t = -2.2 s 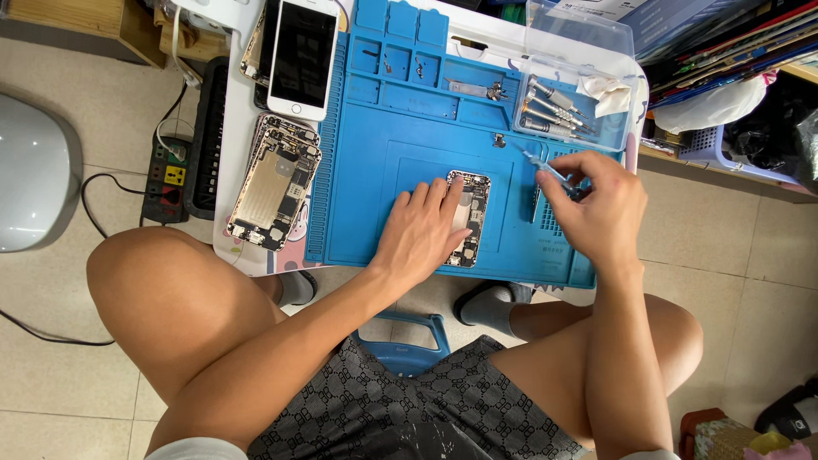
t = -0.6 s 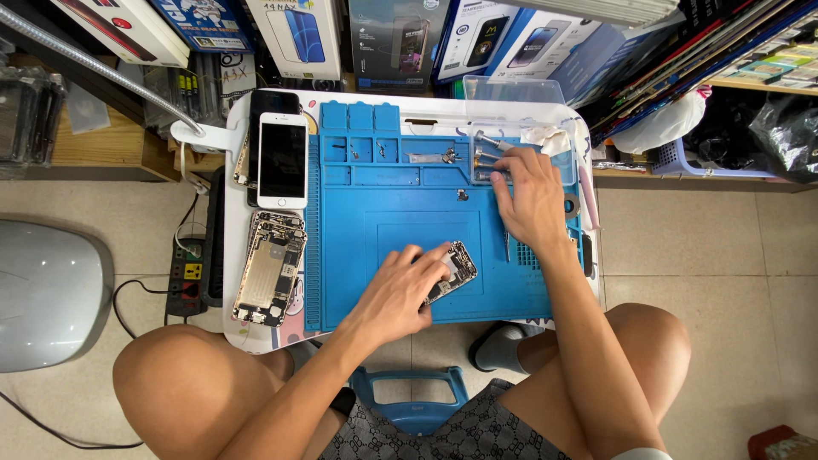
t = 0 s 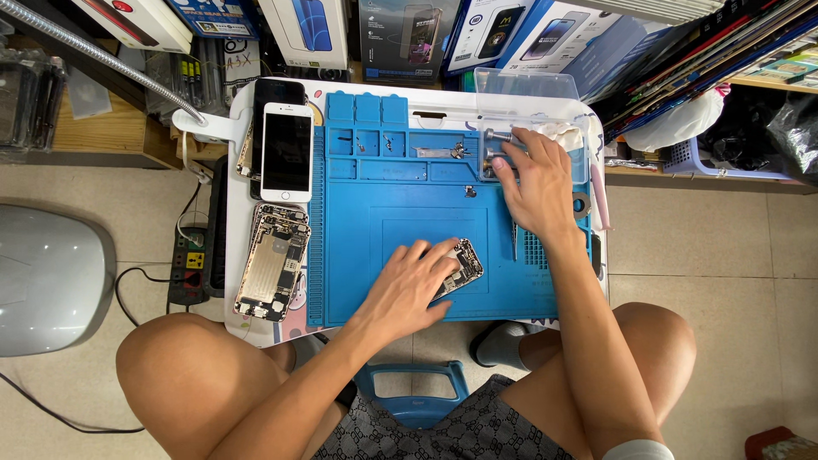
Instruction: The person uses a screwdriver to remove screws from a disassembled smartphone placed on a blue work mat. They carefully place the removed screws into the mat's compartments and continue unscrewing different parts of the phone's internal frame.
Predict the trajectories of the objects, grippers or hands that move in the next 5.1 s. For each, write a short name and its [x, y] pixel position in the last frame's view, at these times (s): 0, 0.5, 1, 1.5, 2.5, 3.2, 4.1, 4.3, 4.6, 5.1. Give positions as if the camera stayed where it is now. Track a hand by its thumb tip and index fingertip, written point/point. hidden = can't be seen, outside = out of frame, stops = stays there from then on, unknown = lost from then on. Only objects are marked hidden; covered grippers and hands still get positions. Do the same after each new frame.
opened phone chassis under repair: [445, 272] [439, 269] [423, 262] stops
silver precision screwdriver: [507, 138] [547, 137] [502, 235] [498, 241] [478, 250] stops
left hand: [442, 304]/[452, 273] [447, 288]/[455, 266] [445, 286]/[449, 251] [448, 282]/[449, 250] [447, 283]/[445, 249] stops
right hand: [497, 159]/[505, 150] [528, 160]/[536, 147] [484, 237]/[497, 214] [484, 242]/[509, 235] [471, 246]/[478, 243] [475, 242]/[487, 237] stops

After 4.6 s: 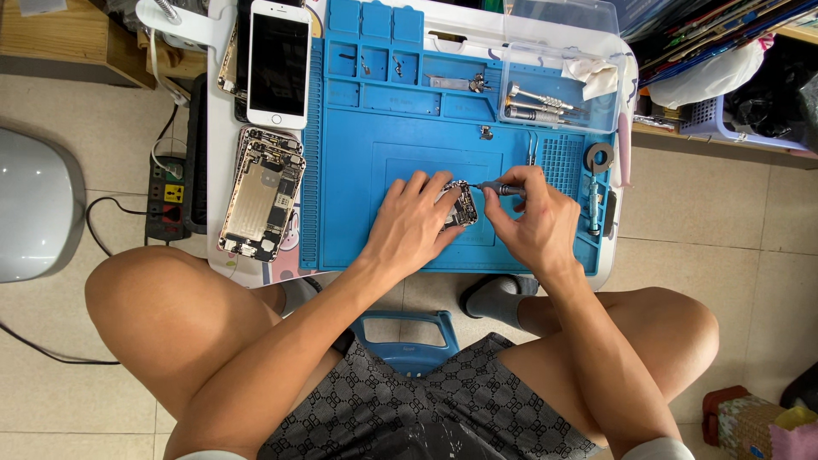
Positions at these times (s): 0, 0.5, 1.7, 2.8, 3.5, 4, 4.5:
blue precision screwdriver: [594, 204] [594, 204] [594, 204] [594, 204] [594, 204] [600, 198] [567, 196]
silver precision screwdriver: [502, 188] [500, 188] [500, 190] [560, 88] [548, 88] stops
left hand: [456, 227]/[456, 194] [457, 227]/[455, 195] [456, 228]/[455, 195] [466, 207]/[460, 188] [459, 189]/[460, 197] [452, 190]/[464, 187] [449, 202]/[456, 189]
right hand: [489, 188]/[506, 182] [490, 188]/[506, 182] [487, 189]/[503, 184] [566, 85]/[558, 66] [611, 128]/[611, 122] [600, 208]/[605, 212] [555, 189]/[557, 188]

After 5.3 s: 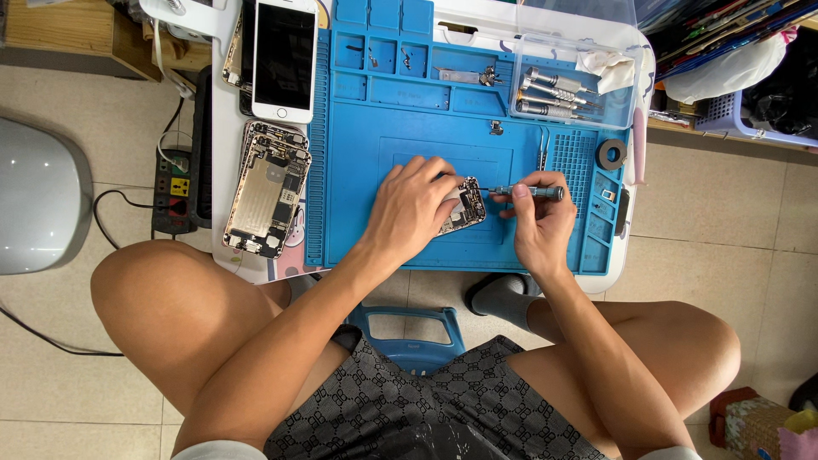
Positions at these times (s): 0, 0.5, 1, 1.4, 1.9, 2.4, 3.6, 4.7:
blue precision screwdriver: [525, 192] [536, 188] [570, 190] [552, 197] [538, 199] stops
left hand: [454, 199]/[459, 188] [471, 193]/[478, 194] [487, 204]/[490, 202] [478, 200]/[482, 200] [470, 199]/[474, 200] [472, 201]/[475, 199] [473, 203]/[476, 198] [483, 208]/[481, 203]
right hand: [519, 184]/[520, 185] [543, 182]/[530, 185] [544, 184]/[544, 188] [515, 188]/[524, 194] [502, 189]/[514, 195] [511, 188]/[519, 192] [513, 190]/[522, 196] [516, 191]/[524, 197]

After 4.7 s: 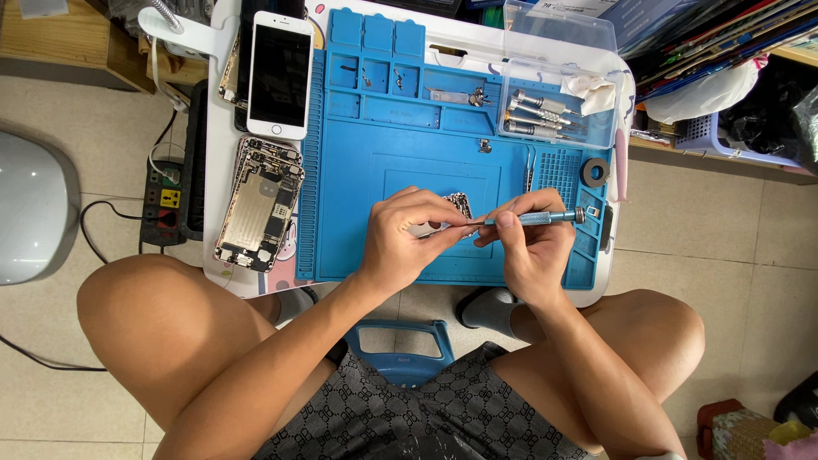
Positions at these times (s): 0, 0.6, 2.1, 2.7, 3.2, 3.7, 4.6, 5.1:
blue precision screwdriver: [529, 218] [529, 219] [494, 196] stops
left hand: [472, 227]/[470, 222] [469, 224]/[469, 221] [453, 251]/[450, 207] stops
right hand: [504, 211]/[511, 217] [508, 208]/[512, 217] [473, 188]/[481, 194] stops

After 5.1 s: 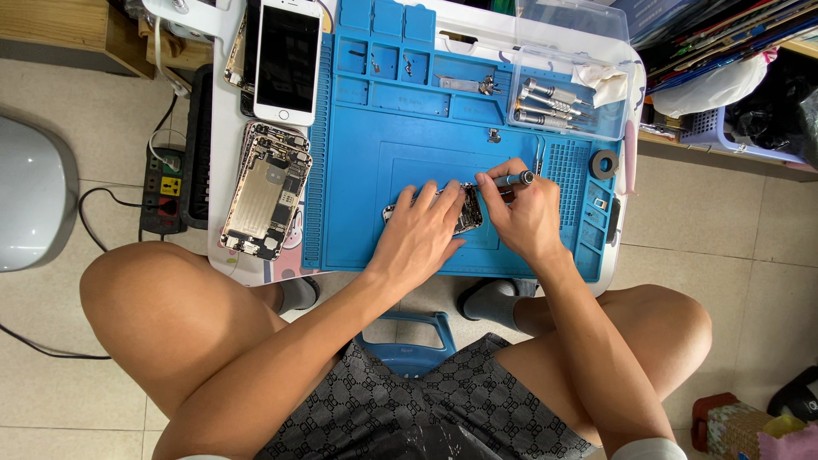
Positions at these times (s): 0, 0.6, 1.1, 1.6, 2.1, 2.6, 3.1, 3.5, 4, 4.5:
right hand: [480, 177]/[488, 184] [479, 176]/[489, 182] [477, 174]/[490, 145] [501, 162]/[500, 158] [497, 154]/[491, 153] [491, 157]/[488, 158] [496, 160]/[502, 164] [499, 181]/[493, 164] [495, 168]/[500, 169] [497, 189]/[498, 182]

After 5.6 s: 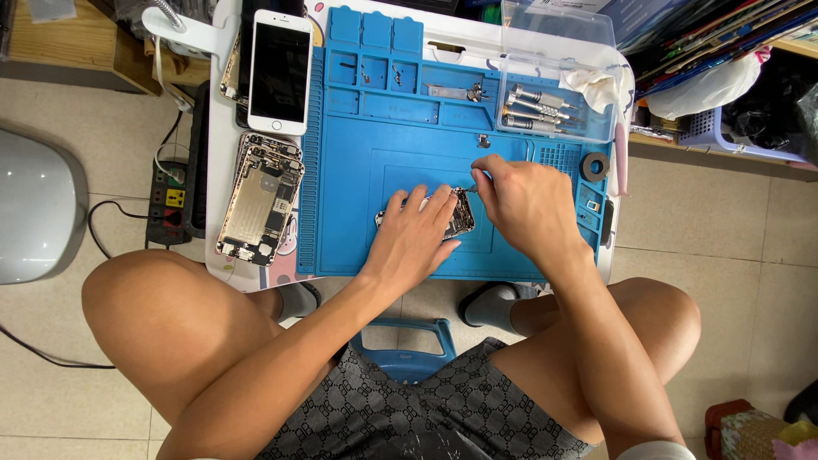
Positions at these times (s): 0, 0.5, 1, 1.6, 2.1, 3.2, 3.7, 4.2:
blue precision screwdriver: [484, 185] [486, 178] [485, 184] [504, 193] [601, 214] hidden hidden hidden
silver precision screwdriver: [541, 97] [541, 97] [541, 97] [541, 97] [541, 97] [541, 97] [545, 91] [573, 85]
right hand: [483, 172]/[482, 169] [481, 169]/[484, 165] [475, 180]/[475, 174] [490, 191]/[494, 179] [595, 208]/[604, 206] [567, 134]/[559, 122] [549, 105]/[545, 91] [572, 98]/[580, 80]

